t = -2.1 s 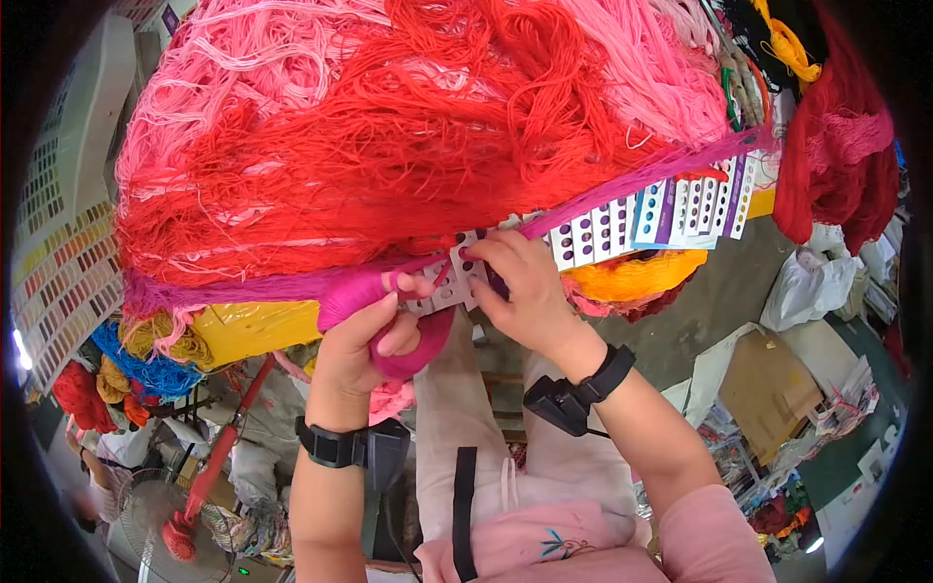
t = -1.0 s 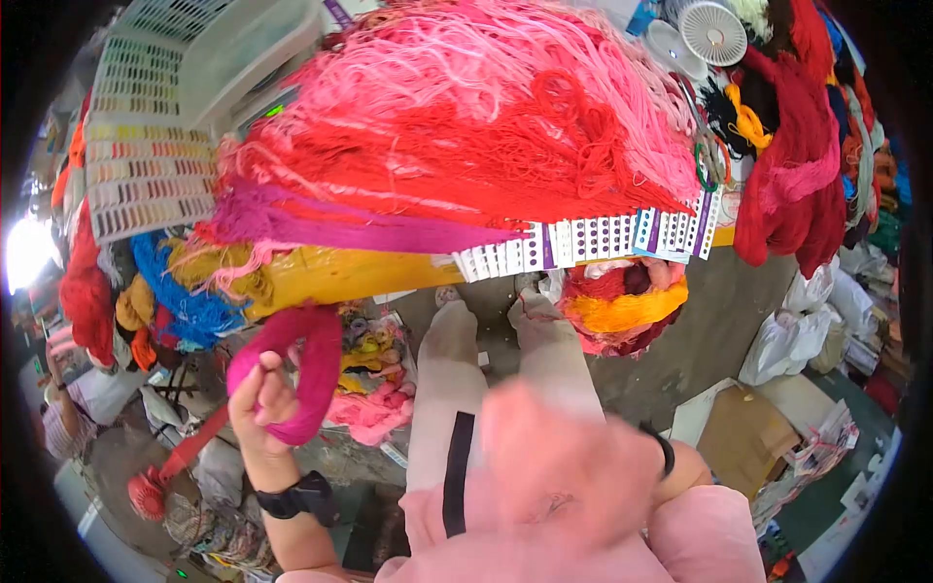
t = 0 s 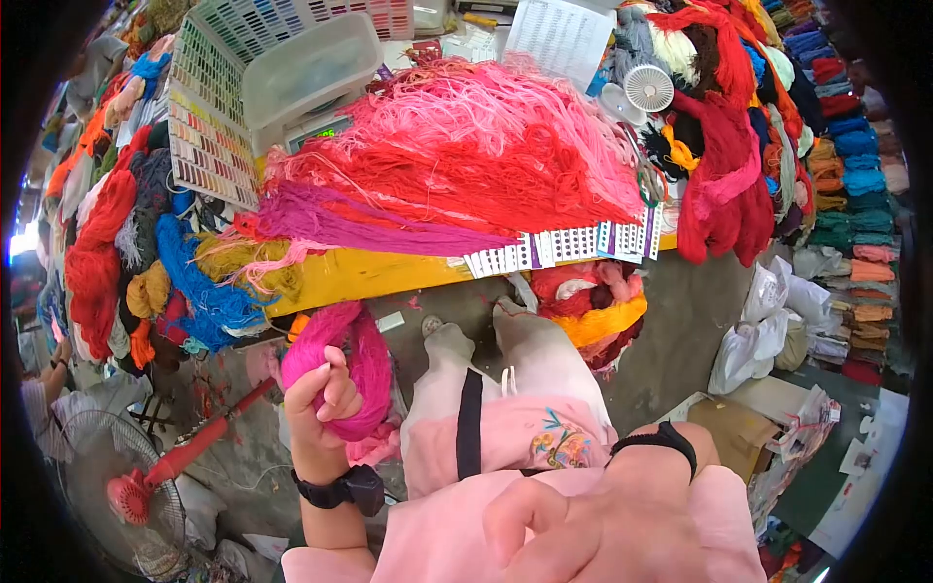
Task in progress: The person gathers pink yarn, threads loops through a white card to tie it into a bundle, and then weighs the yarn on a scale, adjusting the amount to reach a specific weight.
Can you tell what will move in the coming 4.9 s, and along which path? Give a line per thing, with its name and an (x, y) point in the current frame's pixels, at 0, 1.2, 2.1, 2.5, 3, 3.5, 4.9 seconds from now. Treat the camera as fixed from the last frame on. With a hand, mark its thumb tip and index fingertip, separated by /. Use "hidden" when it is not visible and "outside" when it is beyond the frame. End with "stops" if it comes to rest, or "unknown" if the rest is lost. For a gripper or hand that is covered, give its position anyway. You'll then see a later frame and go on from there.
magenta yarn hank: (335, 357) (394, 372) (394, 374) (393, 380) (405, 386) (408, 379) (414, 369)
left hand: (322, 365)/(335, 357) (360, 356)/(453, 326) (424, 365)/(449, 343) (420, 367)/(443, 351) (389, 363)/(455, 345) (430, 369)/(448, 352) (443, 358)/(451, 340)
right hand: outside (448, 367)/(441, 370) (462, 376)/(453, 378) (444, 384)/(439, 382) (449, 386)/(435, 373) (475, 377)/(467, 371) (473, 361)/(467, 360)

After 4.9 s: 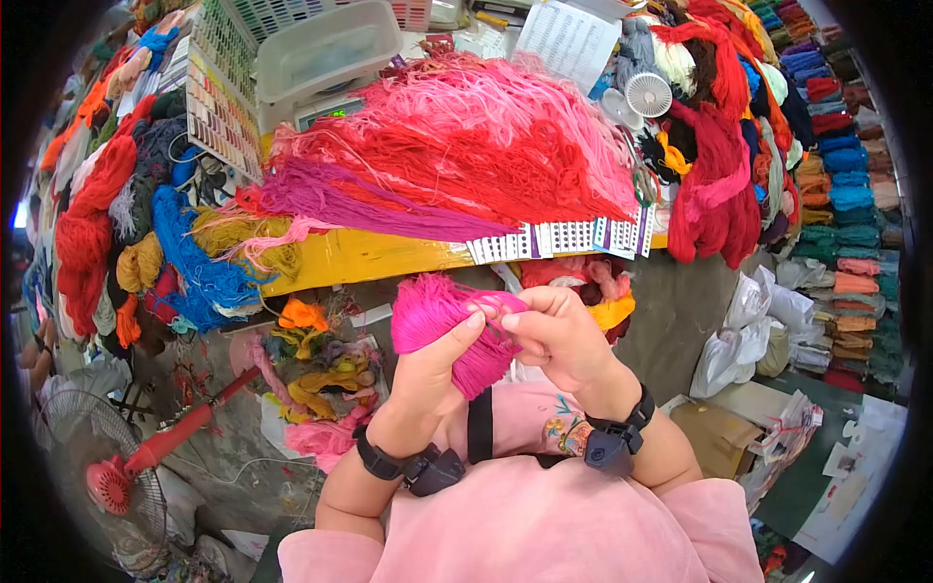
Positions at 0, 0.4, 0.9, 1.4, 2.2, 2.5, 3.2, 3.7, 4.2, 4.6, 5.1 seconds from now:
magenta yarn hank: (446, 326) (450, 325) (458, 326) (488, 299) (469, 238) (506, 235) (510, 224) (523, 217) (452, 231) (425, 228) (465, 282)
length of magenta strands: hidden hidden hidden hidden (659, 185) (605, 207) (600, 210) (597, 211) (499, 215) hidden hidden
left hand: (475, 317)/(483, 299) (482, 316)/(496, 305) (455, 295)/(505, 294) (537, 309)/(536, 333) (471, 218)/(477, 219) (540, 236)/(539, 239) (526, 226)/(528, 231) (537, 220)/(540, 223) (435, 195)/(438, 209) (411, 200)/(416, 205) (457, 267)/(492, 260)
right hand: (509, 317)/(502, 316) (515, 325)/(511, 322) (502, 324)/(487, 312) (573, 338)/(572, 338) (628, 200)/(624, 201) (551, 229)/(555, 224) (550, 240)/(547, 226) (548, 236)/(547, 224) (537, 236)/(542, 221) (535, 242)/(541, 223) (500, 281)/(494, 285)

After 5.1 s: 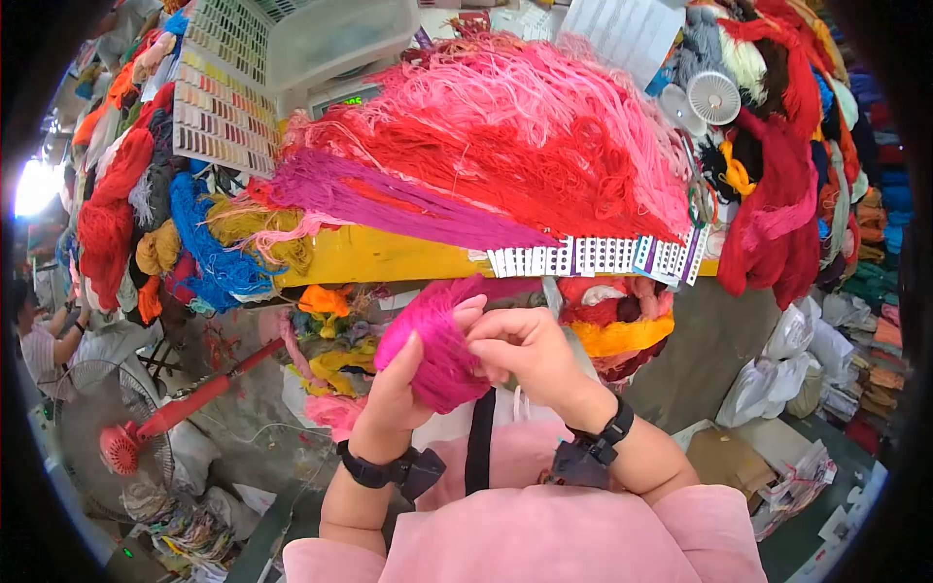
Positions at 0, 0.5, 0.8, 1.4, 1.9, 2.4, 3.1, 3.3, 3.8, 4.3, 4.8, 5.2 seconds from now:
magenta yarn hank: (433, 343) (422, 382) (403, 393) (379, 425) (368, 411) (380, 416) (384, 412) (392, 408) (411, 402) (430, 390) (460, 376) (490, 282)
left hand: (418, 330)/(476, 312) (413, 380)/(488, 352) (446, 396)/(484, 370) (369, 399)/(423, 397) (398, 411)/(429, 392) (404, 396)/(434, 375) (392, 391)/(442, 388) (389, 383)/(449, 367) (401, 378)/(473, 362) (451, 376)/(487, 348) (453, 346)/(482, 362) (347, 263)/(338, 271)
right hand: (477, 346)/(470, 347) (487, 397)/(480, 398) (486, 421)/(474, 418) (448, 425)/(429, 411) (435, 429)/(427, 433) (429, 434)/(416, 428) (476, 412)/(459, 403) (464, 402)/(455, 402) (446, 409)/(442, 411) (481, 385)/(473, 381) (556, 402)/(557, 403) (769, 270)/(765, 264)

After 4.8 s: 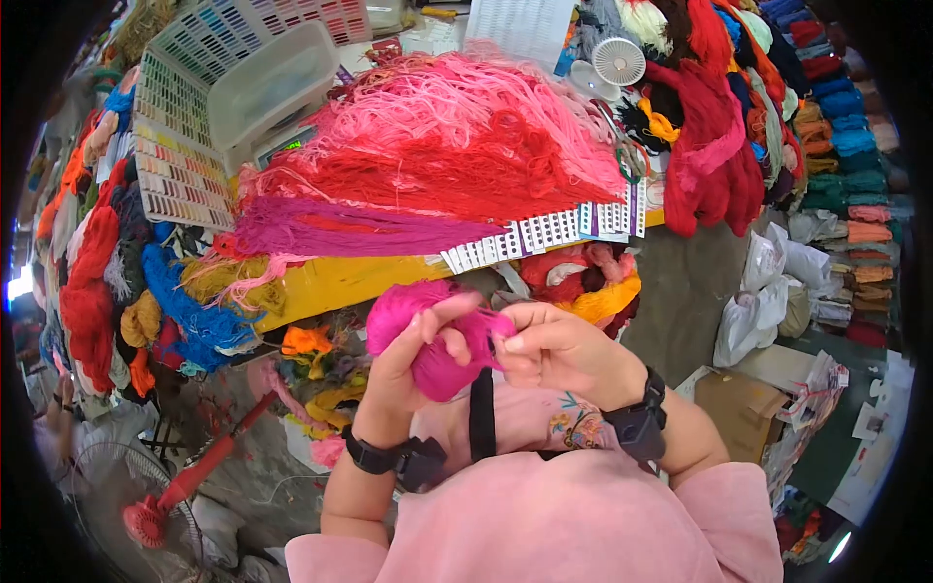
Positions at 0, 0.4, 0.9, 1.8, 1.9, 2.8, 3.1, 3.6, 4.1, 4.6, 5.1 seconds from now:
magenta yarn hank: (423, 332) (436, 261) (426, 263) (500, 225) (495, 222) (448, 253) (368, 239) (429, 288) (408, 336) (391, 355) (390, 365)
length of magenta strands: hidden (594, 208) (662, 162) (598, 191) (594, 194) (494, 224) (431, 220) hidden hidden hidden hidden
left hand: (412, 310)/(438, 316) (316, 286)/(310, 294) (422, 235)/(433, 233) (526, 222)/(527, 226) (515, 220)/(516, 222) (426, 218)/(430, 232) (325, 188)/(336, 191) (426, 273)/(449, 256) (435, 323)/(458, 297) (431, 344)/(456, 321) (425, 353)/(452, 327)
right hand: (510, 336)/(510, 336) (684, 185)/(677, 181) (636, 176)/(631, 176) (542, 231)/(539, 218) (542, 233)/(539, 219) (525, 235)/(527, 218) (522, 236)/(525, 216) (481, 277)/(482, 277) (469, 333)/(462, 334) (466, 360)/(449, 363) (448, 375)/(441, 375)

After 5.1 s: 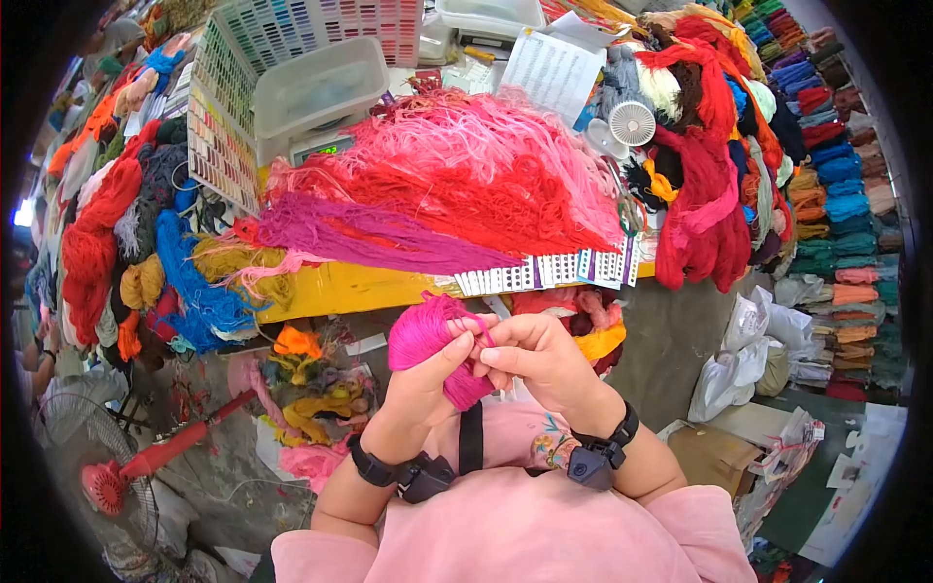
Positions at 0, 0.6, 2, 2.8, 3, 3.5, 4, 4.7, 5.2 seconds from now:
magenta yarn hank: (433, 343) (443, 342) (441, 334) (446, 327) (451, 328) (454, 326) (456, 309) (333, 328) (506, 269)
length of magenta strands: hidden hidden hidden hidden hidden hidden hidden (660, 256) (607, 231)
left hand: (465, 336)/(489, 319) (455, 328)/(497, 307) (451, 317)/(474, 307) (462, 311)/(483, 301) (446, 296)/(486, 290) (452, 297)/(495, 288) (453, 299)/(471, 292) (271, 299)/(281, 298) (540, 268)/(539, 272)
right hand: (486, 354)/(478, 354) (480, 334)/(474, 343) (490, 328)/(480, 324) (519, 329)/(503, 323) (512, 309)/(493, 303) (496, 320)/(491, 319) (551, 320)/(541, 321) (740, 229)/(740, 232) (552, 259)/(554, 255)

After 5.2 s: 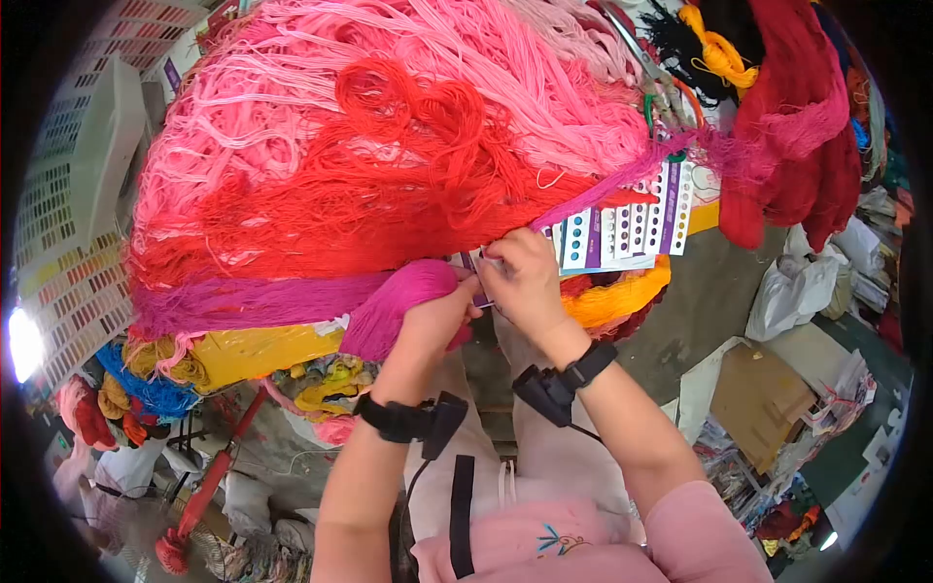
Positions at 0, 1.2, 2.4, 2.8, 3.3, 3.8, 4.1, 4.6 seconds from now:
magenta yarn hank: (404, 302) (402, 292) (214, 476) (250, 568) outside outside outside outside
length of magenta strands: (620, 178) (600, 201) hidden hidden hidden hidden hidden hidden
left hand: (475, 280)/(478, 282) (448, 278)/(449, 285) (171, 462)/(187, 446) (239, 575)/(267, 546) outside outside outside outside
right hand: (494, 261)/(495, 254) (491, 293)/(488, 263) (463, 314)/(474, 257) (276, 581)/(278, 576) outside outside outside outside

